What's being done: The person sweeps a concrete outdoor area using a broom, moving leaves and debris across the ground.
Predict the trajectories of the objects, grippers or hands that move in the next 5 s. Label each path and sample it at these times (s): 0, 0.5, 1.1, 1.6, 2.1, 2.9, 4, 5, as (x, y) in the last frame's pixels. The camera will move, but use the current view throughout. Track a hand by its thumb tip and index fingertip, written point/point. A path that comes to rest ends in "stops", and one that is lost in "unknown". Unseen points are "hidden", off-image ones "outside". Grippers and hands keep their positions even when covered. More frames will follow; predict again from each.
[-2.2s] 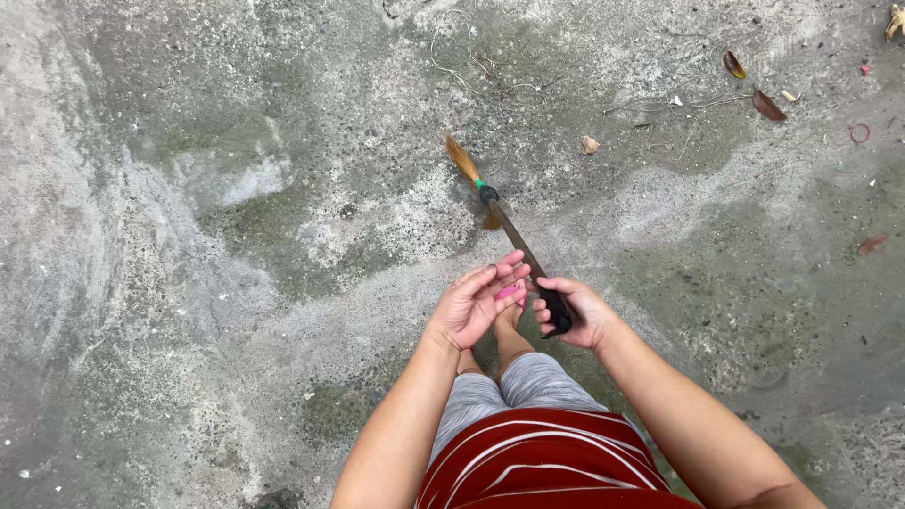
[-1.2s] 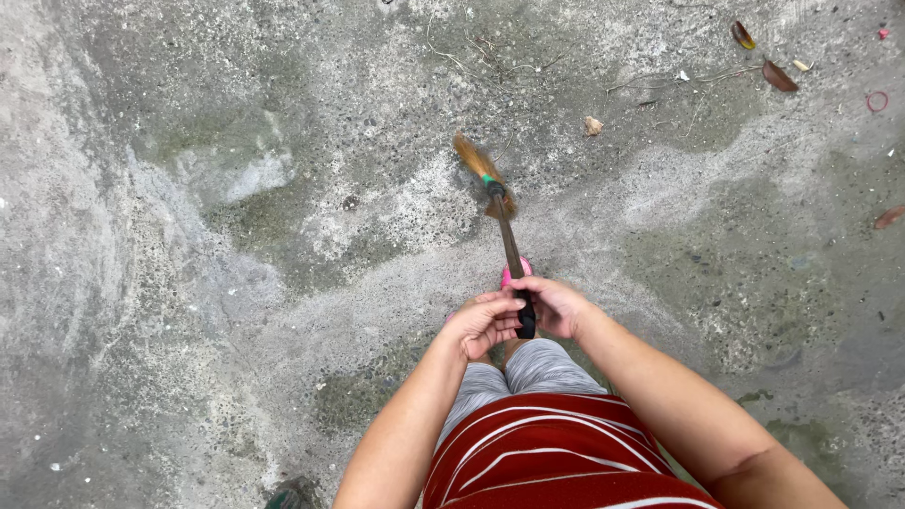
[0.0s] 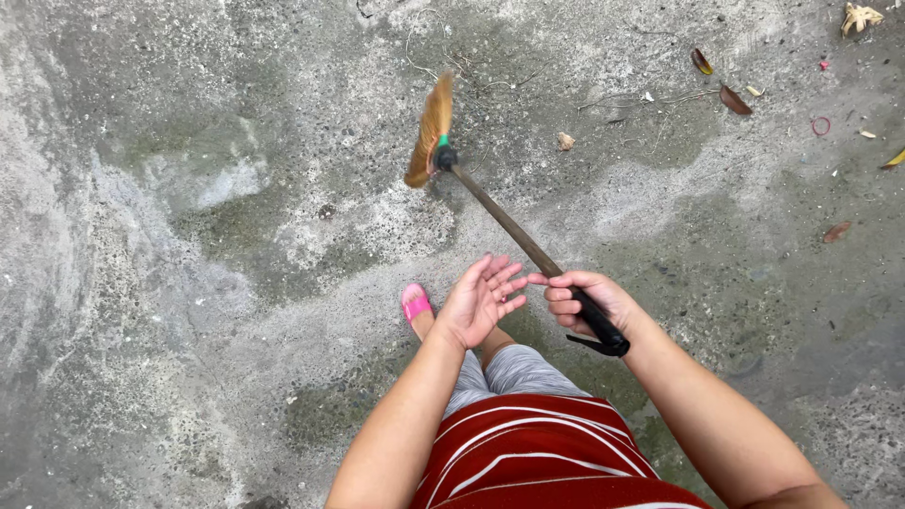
straw broom with long handle: (488, 202) (414, 187) (287, 212) (448, 101) (263, 171) (325, 73) (298, 28) outside
left hand: (480, 255)/(511, 257) (451, 238)/(461, 231) (311, 247)/(319, 241) (233, 166)/(284, 157) (245, 175)/(255, 173) (286, 124)/(294, 121) (290, 64)/(282, 64) outside
right hand: (557, 278)/(533, 277) (463, 255)/(441, 262) (321, 253)/(329, 261) (422, 181)/(418, 185) (302, 207)/(311, 210) (337, 146)/(346, 154) (311, 90)/(317, 96) outside

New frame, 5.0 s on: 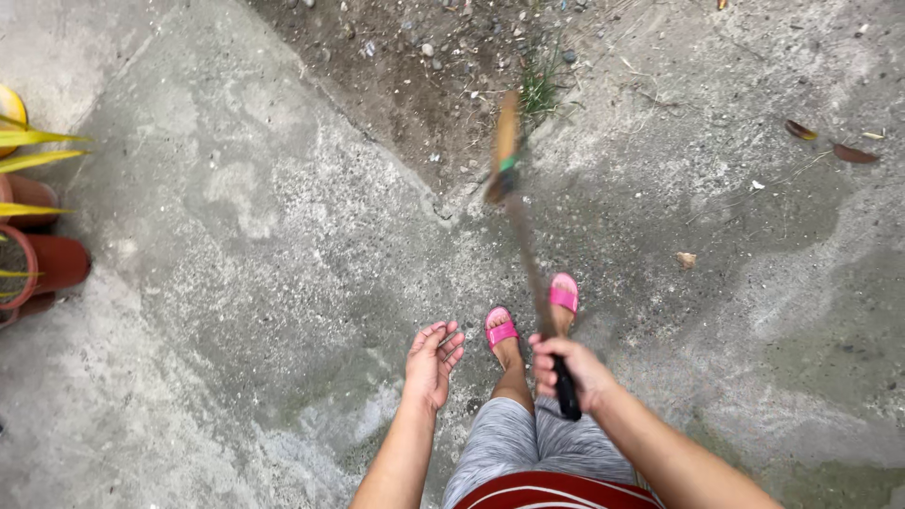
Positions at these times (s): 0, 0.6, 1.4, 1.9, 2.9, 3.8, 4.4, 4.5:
straw broom with long handle: (525, 247) (639, 72) (663, 148) (631, 139) (738, 219) (718, 143) (653, 370) (677, 297)
left hand: (440, 330)/(441, 326) (472, 295)/(472, 291) (513, 244)/(514, 241) (533, 232)/(534, 230) (653, 210)/(653, 203) (631, 242)/(628, 242) (627, 281)/(629, 288) (633, 248)/(631, 252)
right hand: (541, 348)/(539, 344) (623, 154)/(623, 154) (718, 197)/(710, 199) (671, 240)/(667, 237) (703, 343)/(702, 356) (621, 247)/(627, 243) (603, 337)/(603, 341) (613, 273)/(611, 279)

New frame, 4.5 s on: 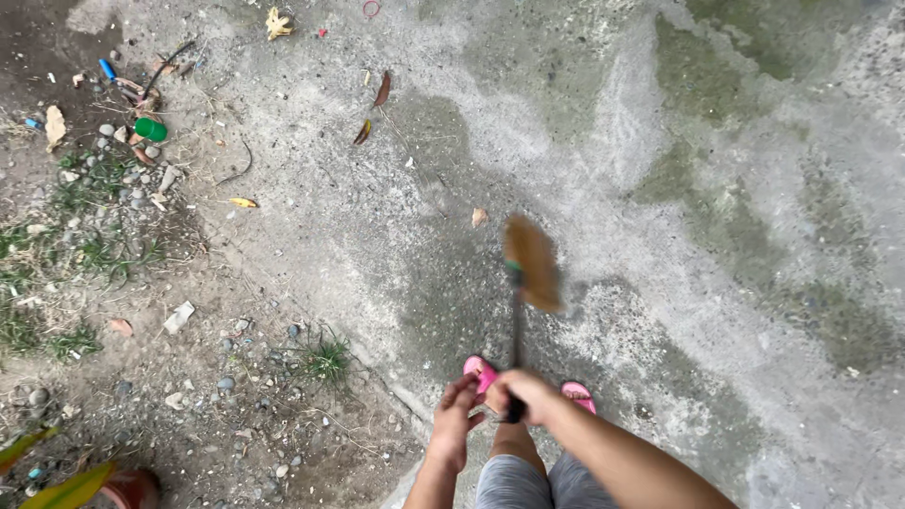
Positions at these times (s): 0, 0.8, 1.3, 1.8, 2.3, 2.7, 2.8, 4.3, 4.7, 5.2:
straw broom with long handle: (518, 311) (635, 305) (457, 217) (650, 218) (484, 178) (583, 283) (549, 297) (492, 134) (650, 162) (480, 87)
left hand: (475, 389)/(478, 377) (591, 377)/(592, 364) (535, 299)/(528, 290) (634, 275)/(633, 274) (537, 247)/(536, 246) (595, 349)/(592, 359) (555, 362)/(560, 370) (571, 213)/(535, 210) (649, 216)/(630, 213) (564, 148)/(563, 155)
right hand: (498, 374)/(504, 381) (629, 366)/(632, 372) (548, 305)/(535, 291) (636, 274)/(628, 280) (561, 258)/(546, 250) (567, 367)/(568, 379) (523, 358)/(523, 364) (575, 214)/(558, 214) (635, 219)/(629, 224) (576, 166)/(561, 166)

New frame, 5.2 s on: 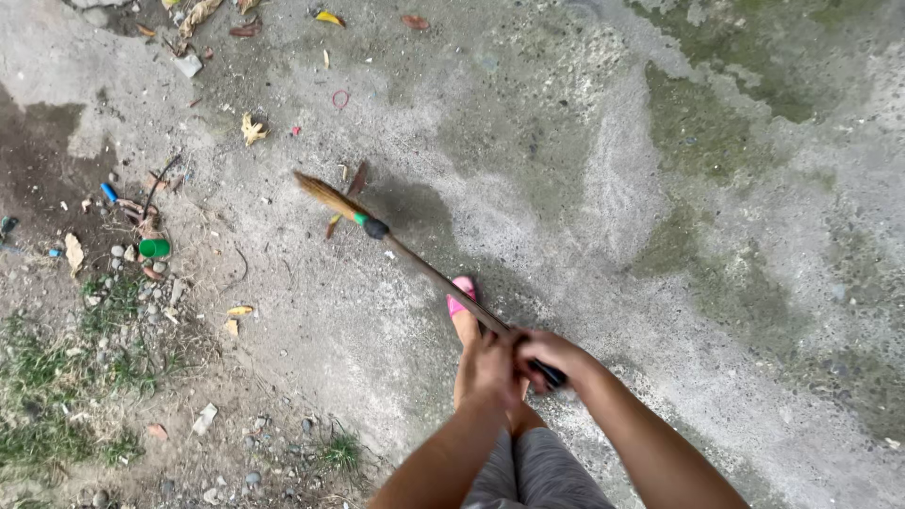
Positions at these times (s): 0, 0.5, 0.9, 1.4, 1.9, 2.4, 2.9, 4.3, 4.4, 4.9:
straw broom with long handle: (424, 270) (583, 238) (381, 204) (611, 183) (431, 124) (643, 107) (475, 67) (549, 1) (495, 3) outside
left hand: (515, 335)/(518, 332) (574, 305)/(571, 319) (444, 249)/(459, 260) (615, 244)/(612, 257) (504, 177)/(513, 182) (657, 168)/(654, 185) (594, 128)/(593, 133) (565, 47)/(580, 53) (511, 50)/(513, 62) (506, 18)/(502, 26)
right hand: (526, 360)/(516, 347) (563, 306)/(574, 282) (455, 276)/(448, 254) (597, 252)/(598, 257) (511, 206)/(519, 209) (620, 180)/(618, 184) (603, 153)/(581, 154) (559, 66)/(555, 70) (501, 69)/(504, 74) (511, 45)/(493, 44)

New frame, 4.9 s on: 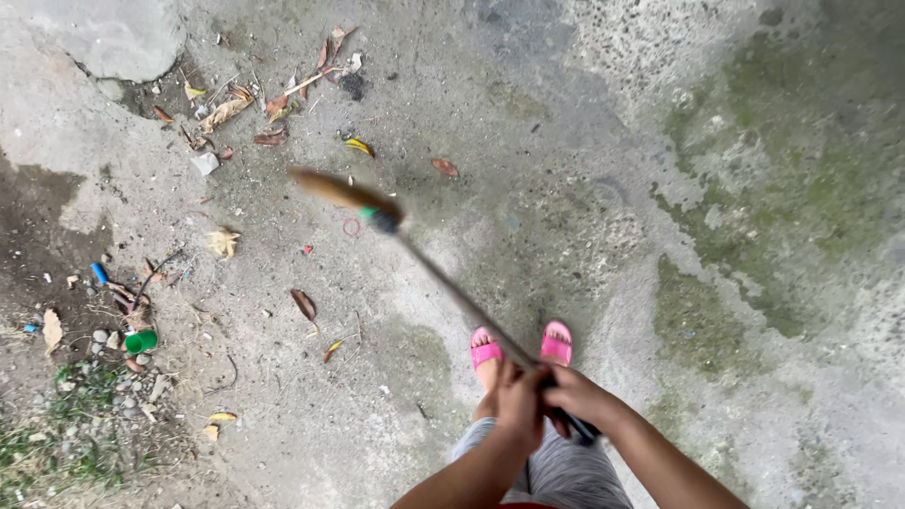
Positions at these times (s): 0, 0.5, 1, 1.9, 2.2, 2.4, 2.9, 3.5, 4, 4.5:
straw broom with long handle: (443, 281) (635, 207) (485, 201) (472, 146) (538, 140) (550, 167) (411, 210) (393, 219) (503, 182) (405, 193)
left hand: (543, 368)/(537, 360) (626, 265)/(633, 275) (589, 239)/(568, 242) (523, 186)/(546, 187) (623, 197)/(633, 194) (591, 215)/(601, 223) (512, 235)/(523, 236) (448, 254)/(458, 256) (555, 243)/(562, 253) (499, 246)/(496, 246)
right hand: (543, 397)/(525, 370) (617, 257)/(608, 265) (576, 242)/(556, 241) (547, 195)/(525, 177) (627, 225)/(617, 196) (566, 239)/(570, 228) (522, 272)/(510, 252) (445, 286)/(450, 284) (535, 269)/(546, 278) (506, 272)/(518, 275)

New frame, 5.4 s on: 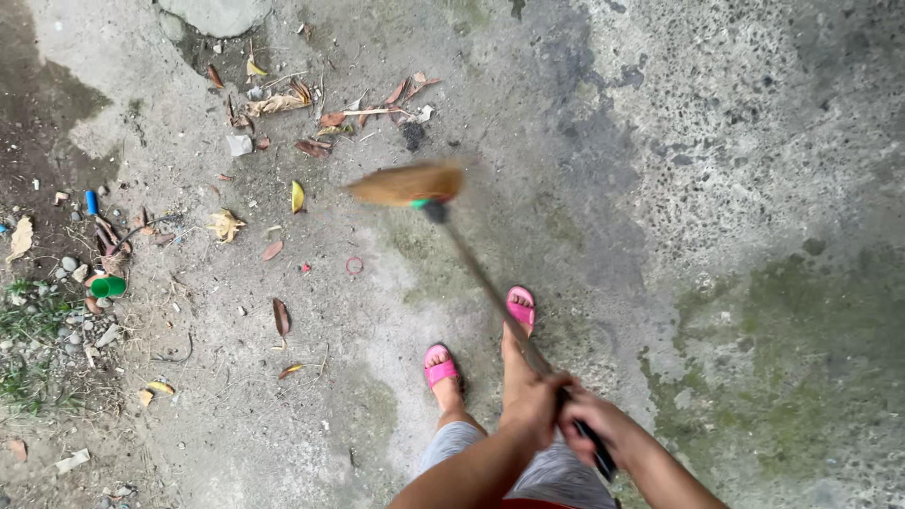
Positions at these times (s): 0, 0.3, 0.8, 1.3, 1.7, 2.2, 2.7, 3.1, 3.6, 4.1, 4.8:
straw broom with long handle: (484, 283) (642, 281) (461, 241) (660, 229) (515, 221) (417, 167) (426, 88) (436, 36) outside outside (582, 60)
left hand: (565, 379)/(564, 373) (637, 367)/(639, 370) (515, 298)/(520, 299) (614, 266)/(621, 271) (463, 262)/(486, 256) (483, 164)/(489, 174) (454, 93)/(475, 89) (494, 78)/(501, 96) (532, 3)/(524, 31) outside/(536, 16) (477, 70)/(500, 82)
right hand: (565, 416)/(573, 428) (606, 377)/(610, 390) (516, 336)/(530, 338) (661, 297)/(665, 302) (522, 275)/(524, 280) (566, 148)/(498, 188) outside/(488, 52) (508, 71)/(482, 100) (546, 41)/(535, 70) (575, 2)/(558, 32) (616, 97)/(612, 107)

